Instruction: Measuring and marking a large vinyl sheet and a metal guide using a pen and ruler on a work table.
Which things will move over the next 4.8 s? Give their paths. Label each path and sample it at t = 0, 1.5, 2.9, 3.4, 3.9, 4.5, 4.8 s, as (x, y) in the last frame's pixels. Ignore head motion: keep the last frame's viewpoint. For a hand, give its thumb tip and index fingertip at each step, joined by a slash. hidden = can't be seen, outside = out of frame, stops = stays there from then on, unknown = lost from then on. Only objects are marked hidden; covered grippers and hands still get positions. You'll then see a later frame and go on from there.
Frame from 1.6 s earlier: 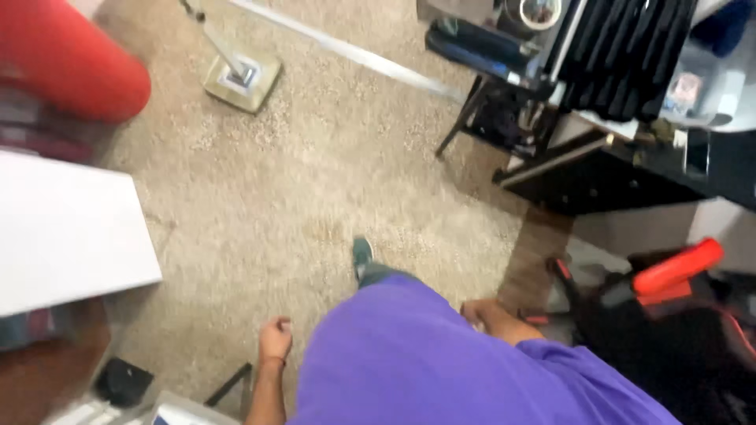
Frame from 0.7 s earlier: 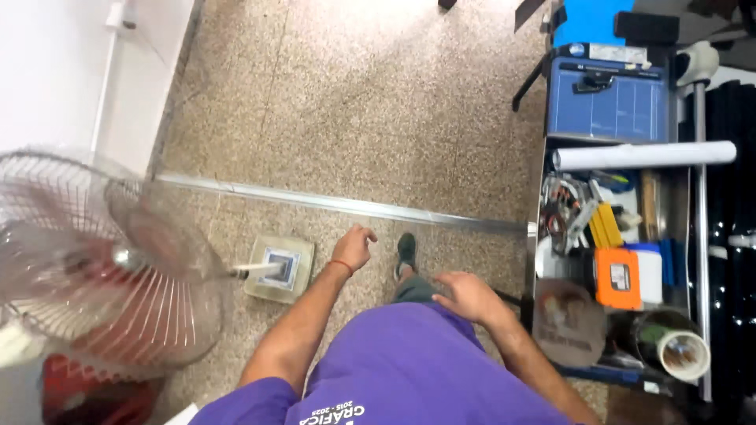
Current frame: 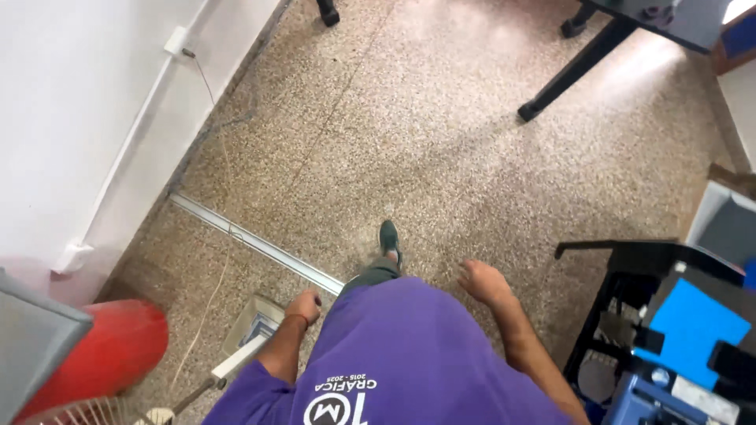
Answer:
left hand: (316, 306)/(321, 304) outside outside outside outside outside outside
right hand: (458, 276)/(461, 267) outside outside unknown

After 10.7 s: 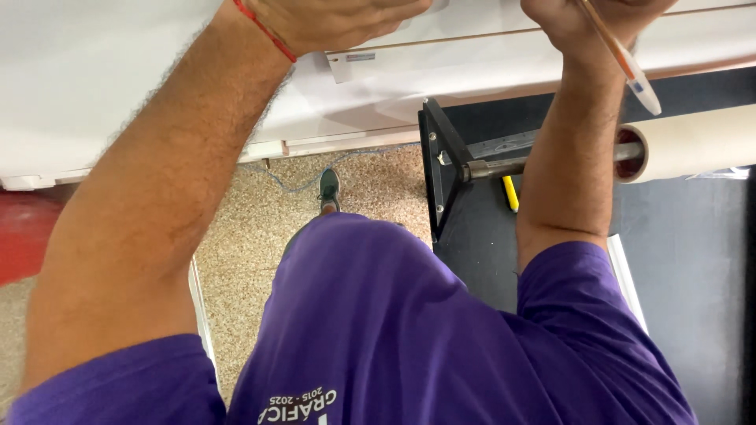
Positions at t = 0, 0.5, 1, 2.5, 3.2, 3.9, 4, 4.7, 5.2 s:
orange ballpoint pen: hidden hidden hidden (528, 294) (536, 383) stops
long white metal ruler: (631, 295) (631, 295) (631, 295) (631, 295) (631, 295) outside outside (502, 341) (220, 287)
left hand: (393, 21)/(424, 5) (390, 12)/(426, 2) (402, 8)/outside outside (408, 272)/(422, 259) (454, 293)/(472, 283) (475, 312)/(506, 298) (296, 256)/(289, 241) outside

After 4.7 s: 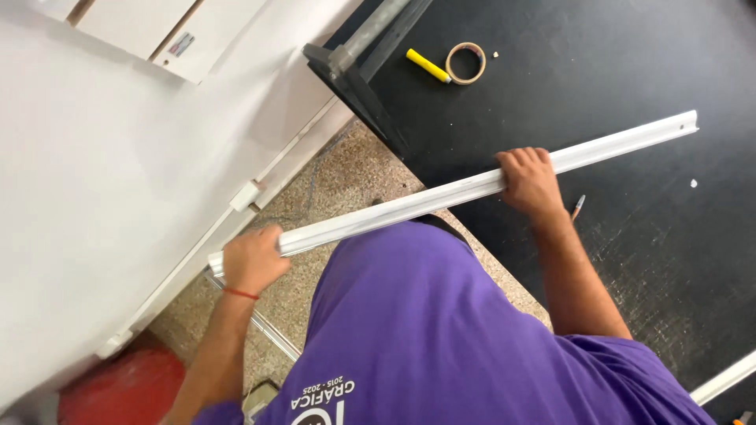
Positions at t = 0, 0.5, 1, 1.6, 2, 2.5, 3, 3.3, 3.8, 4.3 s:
orange ballpoint pen: (574, 215) (574, 215) (574, 215) (568, 222) (482, 167) (395, 88) stops
long white metal ruler: (455, 192) (242, 313) (300, 232) (343, 119) (343, 117) (349, 109) (371, 85) stops
thin brown tape roll: (465, 63) (465, 63) (465, 63) (465, 63) (465, 63) (466, 62) (446, 52) (451, 53) stops
left hand: (289, 256)/(275, 248) outside (229, 368)/(218, 377) (268, 235)/(250, 238) (283, 214)/(262, 209) (290, 212)/(262, 193) (265, 162)/(235, 139) outside outside outside
right hand: (497, 189)/(495, 158) (320, 249)/(316, 249) (335, 183)/(316, 179) (543, 220)/(574, 226) (475, 168)/(483, 164) (431, 86)/(451, 61) (437, 84)/(440, 66) (448, 82)/(444, 63) stops

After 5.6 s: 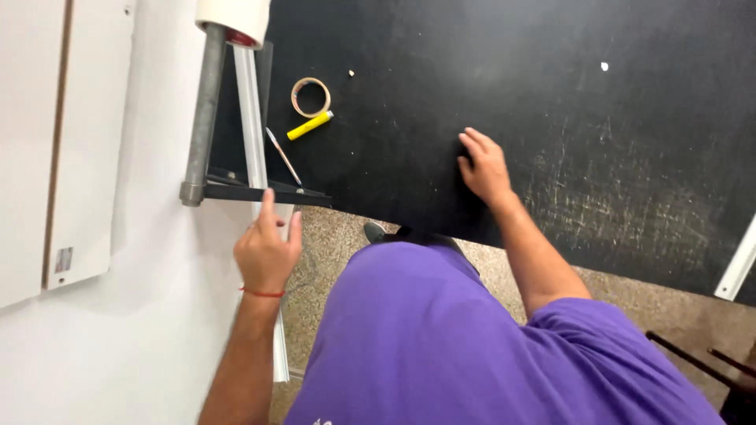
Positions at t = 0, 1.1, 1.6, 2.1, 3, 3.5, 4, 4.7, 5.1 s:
long white metal ruler: (262, 195) (262, 195) (262, 195) (262, 195) (262, 195) (267, 179) (276, 176) stops
small cream paper scrap: (351, 73) (351, 73) (351, 73) (351, 73) (354, 115) (317, 106) stops
left hand: (294, 217)/(268, 193) (370, 153)/(340, 134) (369, 154)/(340, 135) (369, 153)/(340, 136) (384, 186)/(369, 165) (304, 299)/(272, 295) (304, 314)/(278, 317) (302, 318)/(271, 322) (305, 321)/(275, 325)

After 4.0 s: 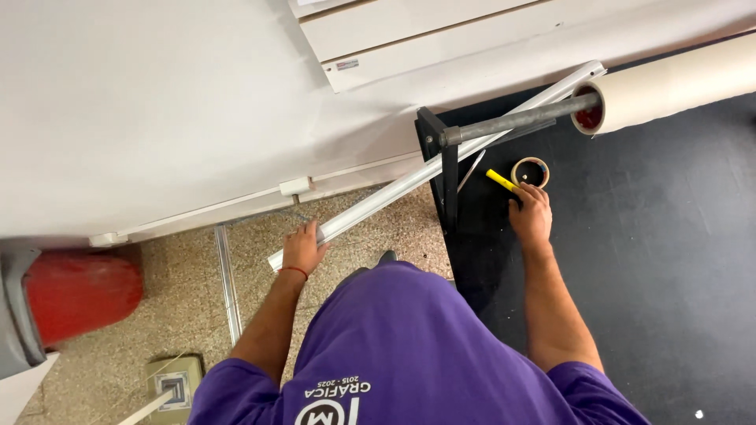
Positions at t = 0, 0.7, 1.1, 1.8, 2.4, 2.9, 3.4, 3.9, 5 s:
orange ballpoint pen: (470, 171) (470, 171) (470, 171) (479, 176) (489, 200) (483, 205) hidden hidden (462, 207)
left hand: (329, 245)/(316, 223) (331, 246)/(316, 221) (329, 250)/(315, 226) (325, 248)/(313, 224) (341, 207)/(329, 183) (336, 283)/(328, 268) (305, 392)/(302, 382) outside (367, 338)/(376, 334)
right hand: (511, 200)/(514, 187) (506, 191)/(513, 184) (509, 190)/(515, 184) (464, 192)/(470, 203) (475, 217)/(481, 222) (484, 213)/(500, 225) (429, 270)/(439, 265) (398, 292)/(407, 288) (621, 414)/(633, 413)

